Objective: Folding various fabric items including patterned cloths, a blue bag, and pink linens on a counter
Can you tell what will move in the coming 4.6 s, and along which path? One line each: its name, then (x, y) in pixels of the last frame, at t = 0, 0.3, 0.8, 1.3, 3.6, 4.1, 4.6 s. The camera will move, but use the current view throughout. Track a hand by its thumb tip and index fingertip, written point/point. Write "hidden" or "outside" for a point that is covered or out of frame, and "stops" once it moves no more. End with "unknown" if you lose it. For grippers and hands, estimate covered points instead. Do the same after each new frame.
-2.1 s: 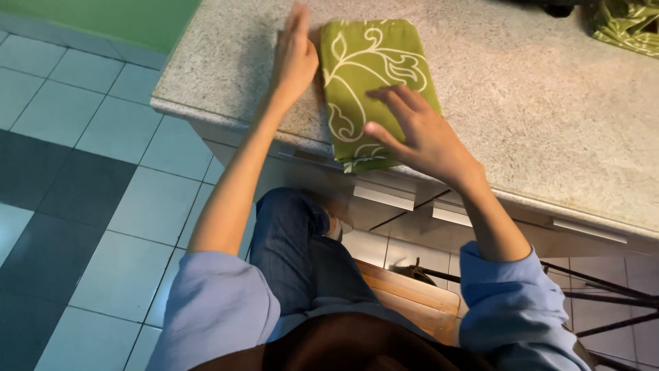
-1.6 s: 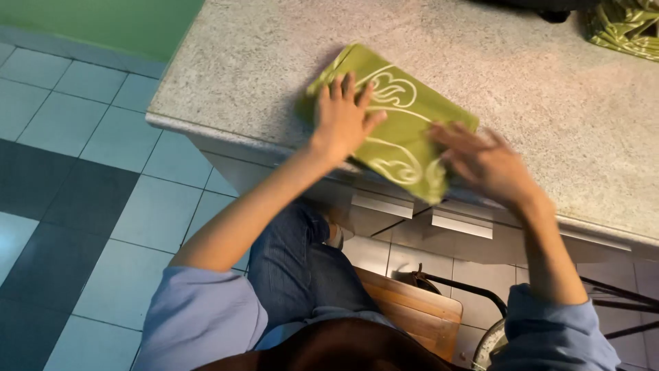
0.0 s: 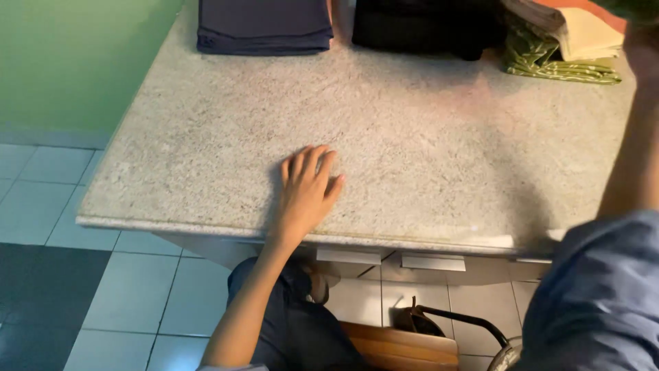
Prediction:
green floral patterned cloth: (630, 8) (569, 7) outside outside hidden hidden hidden
plain navy cloth: (264, 21) (264, 21) (260, 4) (230, 108) (342, 198) (357, 152) (310, 253)
left hand: (342, 178)/(335, 158) (342, 176)/(335, 156) (343, 172)/(336, 152) (303, 136)/(282, 124) (177, 132)/(162, 128) (81, 99)/(53, 94) (143, 196)/(153, 165)
right hand: (633, 3)/outside (574, 35)/(604, 34) (315, 34)/(317, 24) (294, 101)/(302, 114) (568, 175)/(581, 174) unknown

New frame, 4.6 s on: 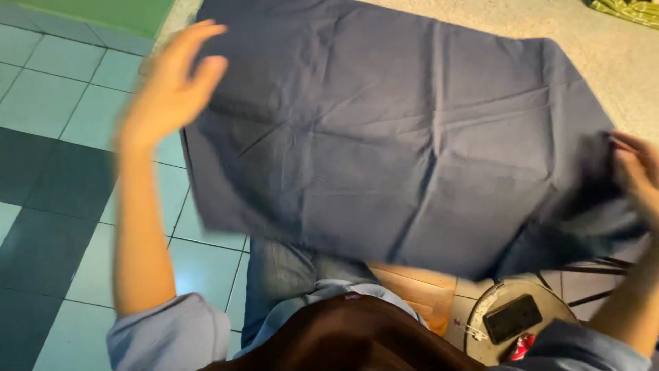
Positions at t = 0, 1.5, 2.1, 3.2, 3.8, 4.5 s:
plain navy cloth: (402, 139) (420, 92) (418, 86) (433, 92) (419, 77) (429, 70)
left hand: (216, 68)/(226, 36) (291, 14)/outside (275, 5)/outside (360, 5)/outside (257, 11)/outside (320, 153)/(356, 125)
right hand: (604, 150)/(598, 131) (639, 42)/outside (584, 41)/(591, 24) (541, 41)/outside (601, 107)/(605, 83) (523, 166)/(487, 143)

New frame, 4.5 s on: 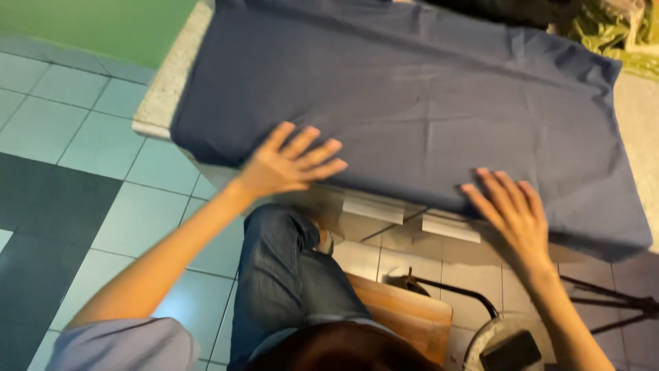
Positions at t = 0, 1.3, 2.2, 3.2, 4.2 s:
plain navy cloth: (412, 113) (415, 121) (412, 104) (427, 107) (347, 113)
left hand: (310, 188)/(342, 165) (206, 31)/(201, 27) (362, 72)/(361, 49) (253, 50)/(242, 20) (260, 33)/(254, 22)

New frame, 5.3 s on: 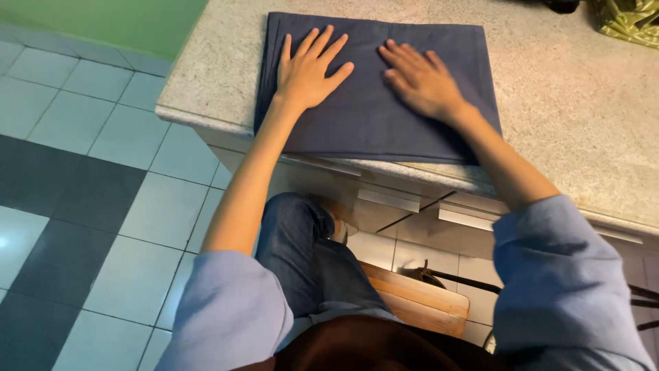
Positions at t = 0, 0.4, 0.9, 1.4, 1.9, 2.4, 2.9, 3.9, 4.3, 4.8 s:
plain navy cloth: (376, 93) (374, 90) (426, 84) (378, 80) (378, 100) (394, 113) (505, 124) outside outside outside
left hand: (352, 67)/(346, 34) (370, 80)/(345, 35) (439, 177)/(438, 121) (387, 204)/(391, 196) (428, 75)/(433, 43) (399, 82)/(398, 50) (459, 150)/(482, 138) (404, 120)/(401, 92) (406, 110)/(402, 84) (409, 107)/(402, 79)
right hand: (393, 71)/(388, 44) (427, 130)/(418, 99) (549, 90)/(561, 84) (374, 128)/(375, 110) (371, 130)/(370, 107) (411, 175)/(385, 166) (589, 150)/(582, 129) unknown

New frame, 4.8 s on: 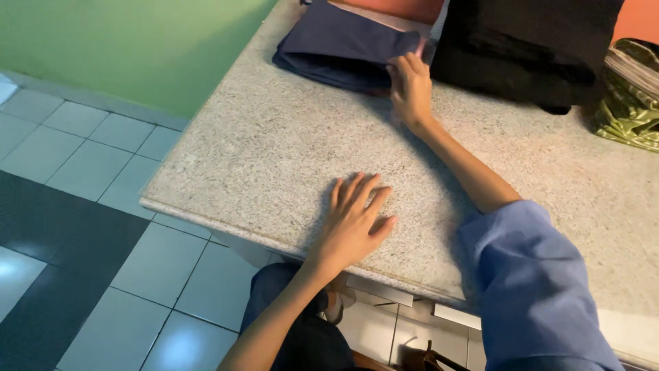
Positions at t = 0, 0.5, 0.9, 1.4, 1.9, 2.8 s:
navy drawstring bag: (345, 49) (391, 181) (465, 249) (500, 259) (530, 257) (365, 254)
folded pink cloth: (420, 47) (335, 111) (376, 171) (405, 154) (353, 55) hidden
left hand: (394, 219)/(388, 188) (332, 206)/(315, 166) (346, 228)/(361, 183) (371, 159)/(379, 140) (316, 55)/(311, 45) (316, 183)/(303, 182)
right hand: (389, 71)/(386, 70) (500, 215)/(489, 221) (638, 323)/(620, 324) (601, 280)/(603, 282) (637, 297)/(635, 297) (429, 256)/(449, 239)

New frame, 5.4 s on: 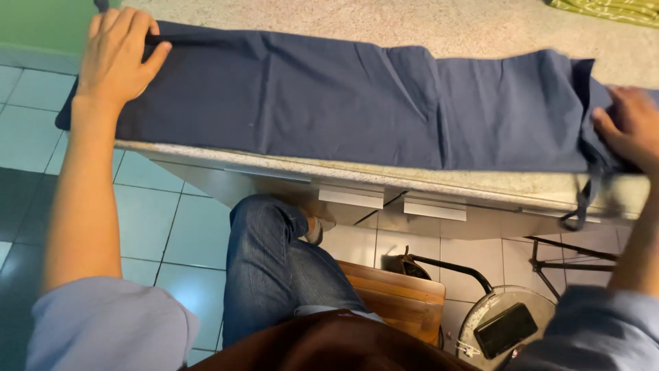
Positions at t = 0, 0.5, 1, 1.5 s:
navy drawstring bag: (355, 103) (380, 88) (372, 157) (383, 126)
left hand: (167, 44)/(151, 34) (80, 58)/(84, 67) (211, 107)/(181, 71) (217, 28)/outside

